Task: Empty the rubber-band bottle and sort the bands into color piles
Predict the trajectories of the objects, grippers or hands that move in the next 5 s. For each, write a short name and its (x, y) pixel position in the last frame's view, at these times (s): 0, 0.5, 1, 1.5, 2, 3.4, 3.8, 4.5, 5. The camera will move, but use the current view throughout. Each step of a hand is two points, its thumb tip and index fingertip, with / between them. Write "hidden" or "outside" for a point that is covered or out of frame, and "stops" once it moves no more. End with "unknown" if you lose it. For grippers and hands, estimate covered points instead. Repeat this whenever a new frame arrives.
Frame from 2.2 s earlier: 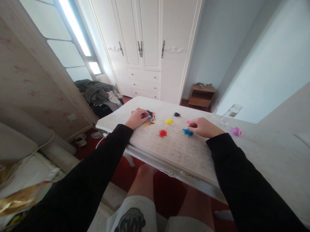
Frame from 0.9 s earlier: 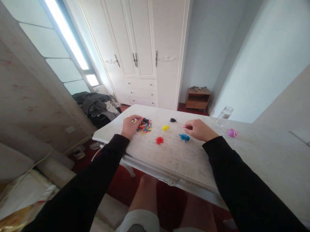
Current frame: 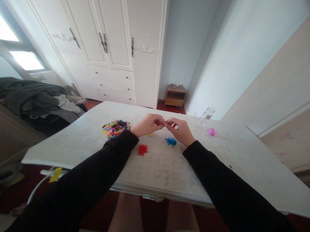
red rubber band: (164, 123) (165, 124) (164, 122) (159, 117) (159, 118) (145, 143) (145, 149) stops
pink rubber band: (165, 123) (166, 124) (165, 122) (177, 124) (174, 126) (171, 128) (171, 128) hidden hidden
left hand: (165, 125)/(164, 126) (166, 124)/(165, 125) (166, 124)/(162, 125) (159, 118)/(156, 120) (158, 118)/(155, 120) (159, 120)/(157, 122) (159, 119)/(157, 120) (162, 121)/(157, 121) (162, 124)/(157, 124)
right hand: (164, 124)/(164, 125) (165, 121)/(167, 123) (165, 121)/(168, 123) (177, 122)/(177, 124) (176, 124)/(176, 125) (150, 147)/(148, 148) (147, 153)/(144, 155) (158, 135)/(153, 129) (164, 126)/(161, 127)

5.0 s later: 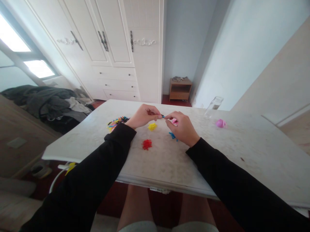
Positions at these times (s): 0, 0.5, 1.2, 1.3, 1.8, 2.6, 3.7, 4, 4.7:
blue rubber band: (164, 117) (175, 127) (176, 134) (176, 134) (176, 134) hidden hidden hidden hidden
left hand: (165, 118)/(159, 118) (164, 117)/(159, 117) (164, 117)/(158, 118) (164, 117)/(159, 118) (161, 114)/(157, 117) (116, 128)/(113, 127) (115, 125)/(115, 125) (118, 127)/(116, 127) (116, 125)/(112, 124)
right hand: (167, 120)/(164, 121) (173, 122)/(181, 131) (174, 128)/(185, 135) (174, 126)/(185, 134) (174, 119)/(182, 128) (177, 117)/(179, 124) (176, 120)/(177, 125) stops

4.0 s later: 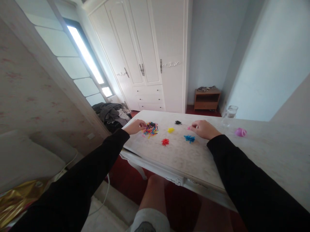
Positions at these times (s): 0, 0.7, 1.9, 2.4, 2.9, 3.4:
pink rubber band: hidden hidden hidden hidden (145, 125) (162, 136)
left hand: (147, 128)/(146, 128) (146, 126)/(144, 125) (146, 127)/(145, 125) (148, 127)/(145, 123) (148, 126)/(143, 123) (163, 137)/(160, 133)

